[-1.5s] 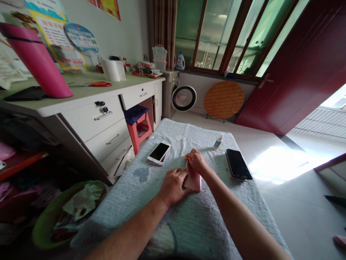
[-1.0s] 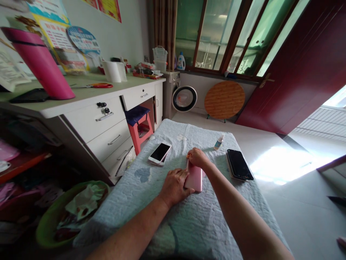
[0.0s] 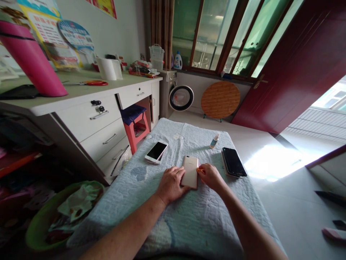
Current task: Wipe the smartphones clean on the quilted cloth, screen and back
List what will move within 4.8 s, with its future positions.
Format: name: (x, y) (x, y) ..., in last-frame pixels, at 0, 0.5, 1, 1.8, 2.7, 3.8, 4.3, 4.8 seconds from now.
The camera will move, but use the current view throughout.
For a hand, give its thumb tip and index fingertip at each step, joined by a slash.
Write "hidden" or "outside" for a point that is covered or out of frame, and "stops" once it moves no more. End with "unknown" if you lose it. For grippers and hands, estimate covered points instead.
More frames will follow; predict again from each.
orange cleaning cloth: (198, 170) (199, 191) (192, 172) (184, 161) hidden hidden (186, 154) (199, 159)
left hand: (192, 188)/(188, 174) (190, 189)/(187, 175) (192, 186)/(188, 175) (191, 187)/(184, 164) (191, 188)/(181, 159) (192, 188)/(186, 164) (191, 189)/(188, 171) (192, 188)/(189, 171)
right hand: (199, 170)/(198, 173) (200, 191)/(198, 195) (194, 173)/(191, 175) (186, 160)/(182, 163) (185, 158)/(183, 161) (184, 159)/(183, 162) (189, 154)/(186, 156) (201, 158)/(198, 160)

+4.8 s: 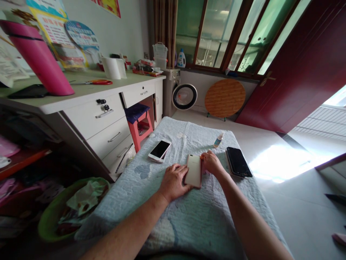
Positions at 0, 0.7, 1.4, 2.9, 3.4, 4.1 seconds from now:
orange cleaning cloth: (202, 158) (203, 184) (196, 161) hidden hidden (196, 190)
left hand: (195, 187)/(192, 171) (194, 187)/(191, 170) (194, 187)/(192, 170) (188, 185)/(190, 163) (181, 175)/(190, 166) (187, 178)/(193, 174)
right hand: (204, 158)/(201, 160) (205, 184)/(202, 189) (199, 161)/(195, 164) (191, 165)/(186, 168) (187, 183)/(183, 188) (198, 190)/(195, 192)

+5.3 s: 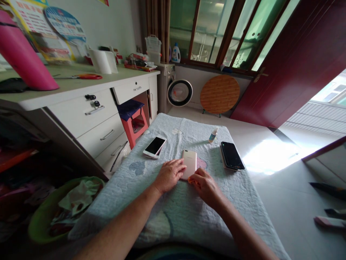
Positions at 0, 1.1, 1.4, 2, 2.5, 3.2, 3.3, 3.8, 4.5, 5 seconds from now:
rose-gold smartphone with white front: (189, 165) (187, 168) (188, 163) (188, 167) (188, 166) (189, 166) (189, 166) (190, 165) (191, 163) (188, 155)
orange cleaning cloth: (190, 181) (186, 177) (185, 176) (195, 159) (198, 162) (199, 184) (199, 184) (210, 167) (209, 169) (212, 170)
left hand: (182, 173)/(187, 167) (180, 173)/(181, 156) (181, 173)/(182, 159) (182, 174)/(185, 163) (189, 182)/(185, 164) (186, 181)/(186, 164) (187, 181)/(186, 164) (199, 184)/(188, 163) (195, 179)/(186, 158) (193, 160)/(190, 159)
right hand: (195, 180)/(191, 183) (186, 157)/(182, 158) (188, 174)/(183, 176) (196, 160)/(193, 161) (198, 161)/(196, 163) (198, 183)/(195, 186) (197, 181)/(195, 183) (209, 167)/(209, 170) (208, 167)/(207, 167) (208, 167)/(208, 165)

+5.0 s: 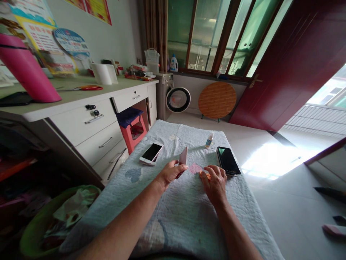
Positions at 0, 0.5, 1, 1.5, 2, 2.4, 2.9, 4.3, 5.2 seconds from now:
rose-gold smartphone with white front: (183, 161) (183, 166) (183, 167) (182, 166) (182, 167) (184, 166) (228, 155) (228, 157) (229, 159)
orange cleaning cloth: (206, 176) (210, 180) (210, 180) (210, 180) (210, 180) (210, 180) (210, 180) (210, 180) (195, 170)
left hand: (187, 166)/(185, 165) (185, 176)/(187, 166) (180, 176)/(183, 166) (178, 165)/(176, 159) (175, 166)/(179, 160) (173, 168)/(175, 158) (174, 170)/(175, 159) (174, 171)/(176, 160) (170, 167)/(171, 156)
right hand: (204, 173)/(203, 170) (194, 177)/(190, 174) (192, 178)/(187, 177) (180, 170)/(187, 166) (179, 171)/(188, 164) (183, 173)/(191, 160) (224, 160)/(234, 152) (221, 160)/(229, 155) (196, 173)/(192, 169)

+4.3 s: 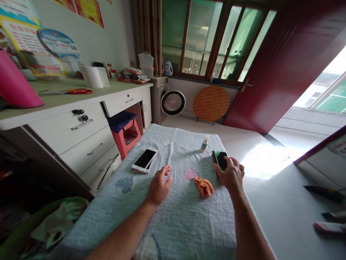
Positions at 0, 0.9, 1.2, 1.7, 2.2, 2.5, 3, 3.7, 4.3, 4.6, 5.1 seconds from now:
orange cleaning cloth: (204, 186) (190, 177) (188, 178) (186, 180) (190, 176) (191, 175) (195, 174) (185, 178) (181, 180) (184, 168) (182, 170)
white smartphone with black screen: (145, 159) (145, 159) (145, 159) (146, 158) (149, 157) (175, 170) (181, 180) (181, 180) (181, 180) (182, 181) (179, 183)
left hand: (168, 178)/(170, 166) (164, 174)/(166, 163) (148, 167)/(142, 158) (145, 166)/(139, 163) (145, 157)/(146, 155) (168, 171)/(170, 171) (181, 193)/(177, 179) (187, 198)/(179, 176) (183, 196)/(180, 177) (183, 197)/(180, 177) (184, 195)/(178, 174)
right hand: (216, 165)/(224, 159) (191, 179)/(187, 175) (190, 180)/(185, 177) (187, 184)/(185, 182) (190, 179)/(188, 178) (192, 175)/(192, 176) (196, 171)/(195, 171) (187, 179)/(183, 179) (186, 181)/(180, 183) (187, 168)/(183, 170) (179, 178)/(176, 181)

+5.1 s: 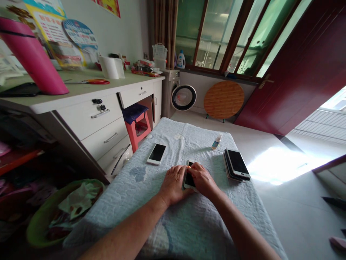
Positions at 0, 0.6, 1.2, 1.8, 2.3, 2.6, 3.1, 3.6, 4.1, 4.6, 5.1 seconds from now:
orange cleaning cloth: (195, 165) (192, 167) (190, 160) (193, 173) (196, 188) (196, 174) (191, 160) (192, 168) (194, 179) (195, 182) (196, 185)
white smartphone with black screen: (190, 178) (192, 176) (193, 176) (193, 176) (193, 174) stops
left hand: (194, 191)/(189, 169) (194, 191)/(191, 172) (196, 191)/(191, 173) (195, 191)/(191, 173) (195, 188)/(191, 173) (192, 187)/(188, 171) (191, 186)/(190, 171) (191, 186)/(187, 164) (189, 186)/(189, 166) (187, 184)/(189, 167) (184, 185)/(189, 168)
right hand: (190, 174)/(186, 176) (194, 168)/(190, 171) (192, 161)/(188, 163) (201, 166)/(197, 169) (197, 190)/(194, 196) (198, 176)/(194, 178) (192, 161)/(189, 164) (189, 176)/(184, 181) (196, 181)/(191, 183) (189, 183)/(183, 186) (200, 186)/(194, 190)

